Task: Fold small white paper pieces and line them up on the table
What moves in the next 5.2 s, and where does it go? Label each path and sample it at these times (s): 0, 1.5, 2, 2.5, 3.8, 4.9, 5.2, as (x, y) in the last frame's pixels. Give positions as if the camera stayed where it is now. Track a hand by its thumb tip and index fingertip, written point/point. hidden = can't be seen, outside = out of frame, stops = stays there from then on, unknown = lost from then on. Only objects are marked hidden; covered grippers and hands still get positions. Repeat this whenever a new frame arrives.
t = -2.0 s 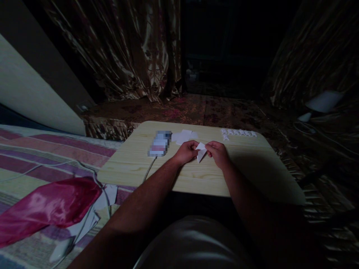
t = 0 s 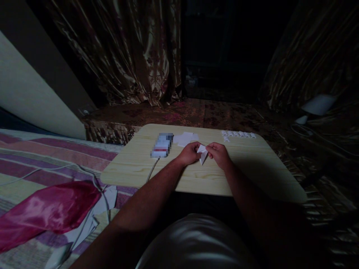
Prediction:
small white folded paper: (203, 153) (204, 150) (204, 152) (202, 145) stops
left hand: (203, 156)/(203, 151) (199, 143)/(201, 143) (200, 152)/(203, 146) (197, 148)/(197, 144) (201, 148)/(200, 146) (203, 146)/(203, 147) (204, 147)/(203, 147)

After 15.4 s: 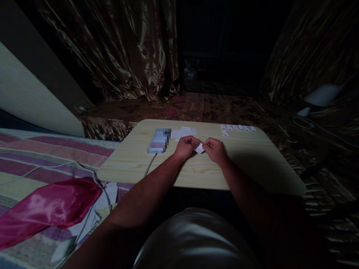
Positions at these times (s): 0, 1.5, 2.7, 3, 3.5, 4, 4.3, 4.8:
left hand: (200, 143)/(199, 144) (204, 150)/(201, 152) (201, 144)/(198, 146) (203, 146)/(199, 148) stops

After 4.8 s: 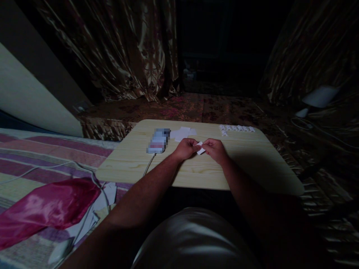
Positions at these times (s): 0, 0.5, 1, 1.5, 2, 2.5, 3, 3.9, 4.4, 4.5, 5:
left hand: (202, 147)/(197, 150) (203, 149)/(198, 150) (202, 145)/(198, 146) (202, 147)/(197, 149) (202, 145)/(197, 147) (199, 141)/(194, 144) (200, 142)/(196, 145) (199, 141)/(197, 145) (200, 144)/(196, 147) stops

